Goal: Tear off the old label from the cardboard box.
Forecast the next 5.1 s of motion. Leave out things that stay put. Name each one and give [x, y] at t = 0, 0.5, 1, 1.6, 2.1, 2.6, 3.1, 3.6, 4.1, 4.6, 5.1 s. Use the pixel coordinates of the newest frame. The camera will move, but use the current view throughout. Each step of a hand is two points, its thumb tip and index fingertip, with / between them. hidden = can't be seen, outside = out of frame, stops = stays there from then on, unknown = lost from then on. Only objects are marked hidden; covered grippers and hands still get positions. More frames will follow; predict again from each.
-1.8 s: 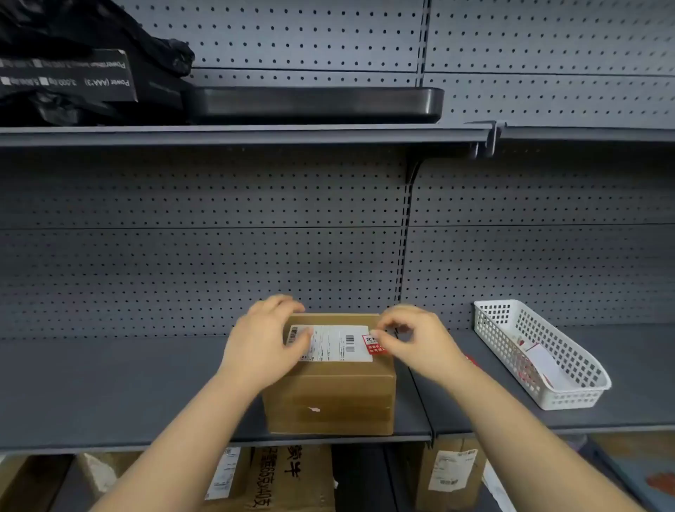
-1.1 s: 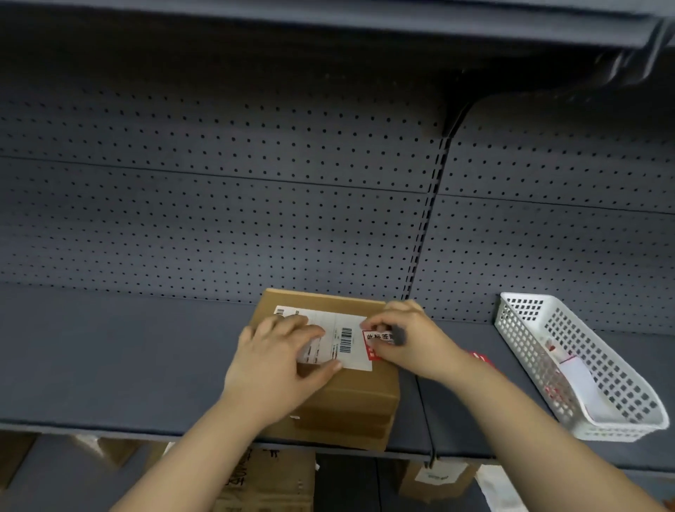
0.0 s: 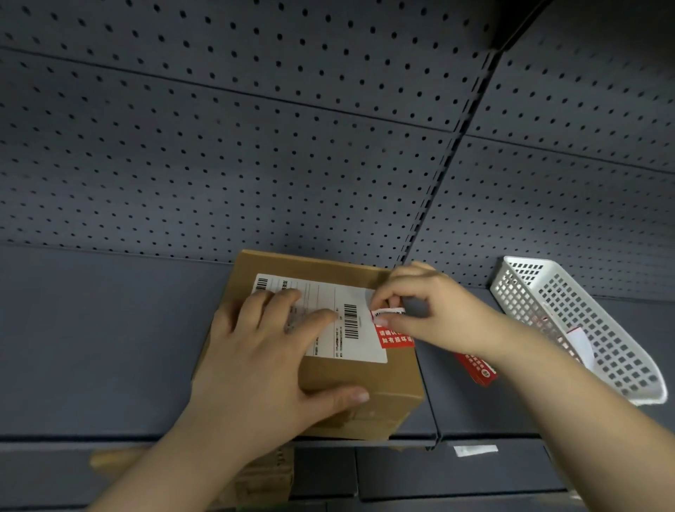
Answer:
red and white sticker label: [393, 329] [393, 329] [393, 329] [393, 328] [393, 329] [394, 331] [396, 331] [397, 332] [397, 333] [400, 334] [408, 328]
right hand: [375, 321]/[372, 311] [374, 312]/[373, 302] [370, 310]/[369, 308] [371, 309]/[372, 308] [373, 299]/[375, 308] [376, 314]/[369, 308] [387, 308]/[386, 309] [393, 319]/[387, 305] [387, 323]/[384, 324] [395, 319]/[392, 321] [402, 314]/[405, 315]

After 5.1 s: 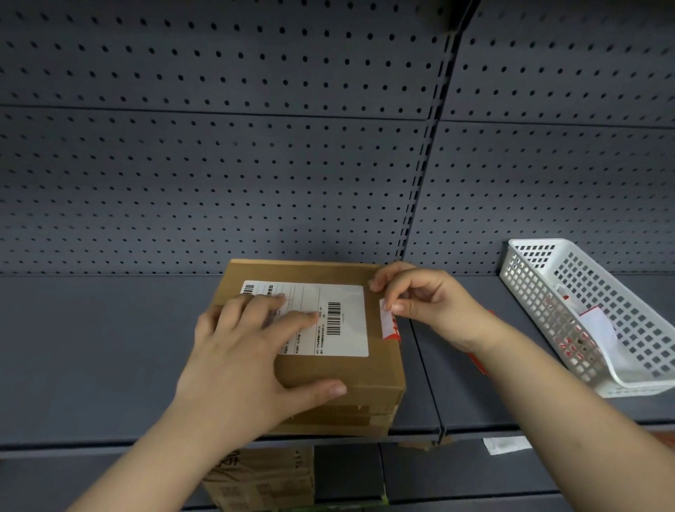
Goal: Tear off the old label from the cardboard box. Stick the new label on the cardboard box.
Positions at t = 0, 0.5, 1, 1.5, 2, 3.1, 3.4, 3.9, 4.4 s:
brown cardboard box: [306, 345] [305, 345] [303, 346] [303, 342] [304, 345] [296, 346] [320, 301] [302, 315] [306, 318]
red and white sticker label: [389, 321] [400, 315] [420, 322] [423, 333] [423, 343] [422, 300] [421, 274] [436, 315] [305, 256]
left hand: [346, 380]/[317, 315] [345, 379]/[316, 316] [345, 380]/[319, 318] [344, 381]/[320, 321] [342, 382]/[319, 320] [274, 310]/[256, 318] [279, 283]/[246, 245] [242, 346]/[176, 238] [341, 251]/[318, 180]
right hand: [384, 307]/[383, 308] [402, 291]/[397, 293] [434, 305]/[428, 301] [448, 321]/[443, 318] [451, 343]/[451, 341] [409, 283]/[412, 283] [410, 256]/[412, 257] [422, 313]/[427, 310] [310, 262]/[303, 223]

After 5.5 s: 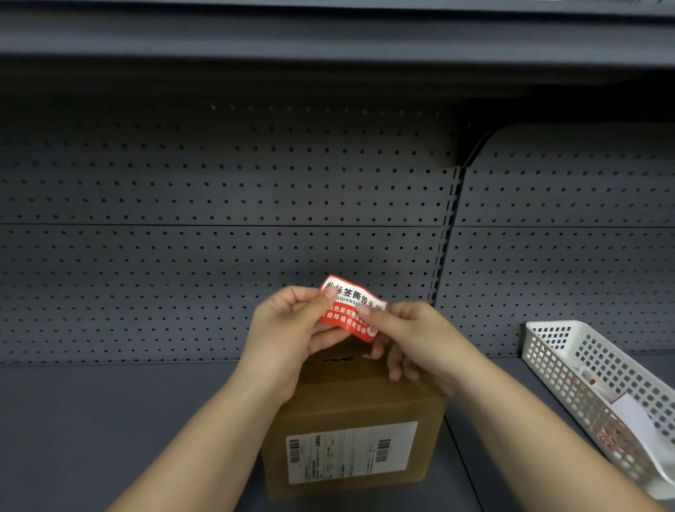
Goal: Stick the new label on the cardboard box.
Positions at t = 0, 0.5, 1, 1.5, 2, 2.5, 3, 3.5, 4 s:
red and white sticker label: [352, 308] [361, 320] [351, 355] [352, 358] [352, 363] stops
left hand: [337, 289]/[334, 296] [337, 308]/[327, 325] [328, 333]/[316, 358] [330, 338]/[322, 355] [334, 342]/[320, 360] [364, 378]/[356, 325] [347, 396]/[319, 327] [344, 430]/[347, 366] [320, 443]/[308, 388]
right hand: [358, 305]/[363, 332] [381, 298]/[387, 328] [366, 335]/[391, 364] [365, 340]/[393, 366] [365, 347]/[398, 367] [357, 380]/[348, 331] [383, 388]/[373, 335] [398, 415]/[370, 369] [425, 413]/[404, 369]

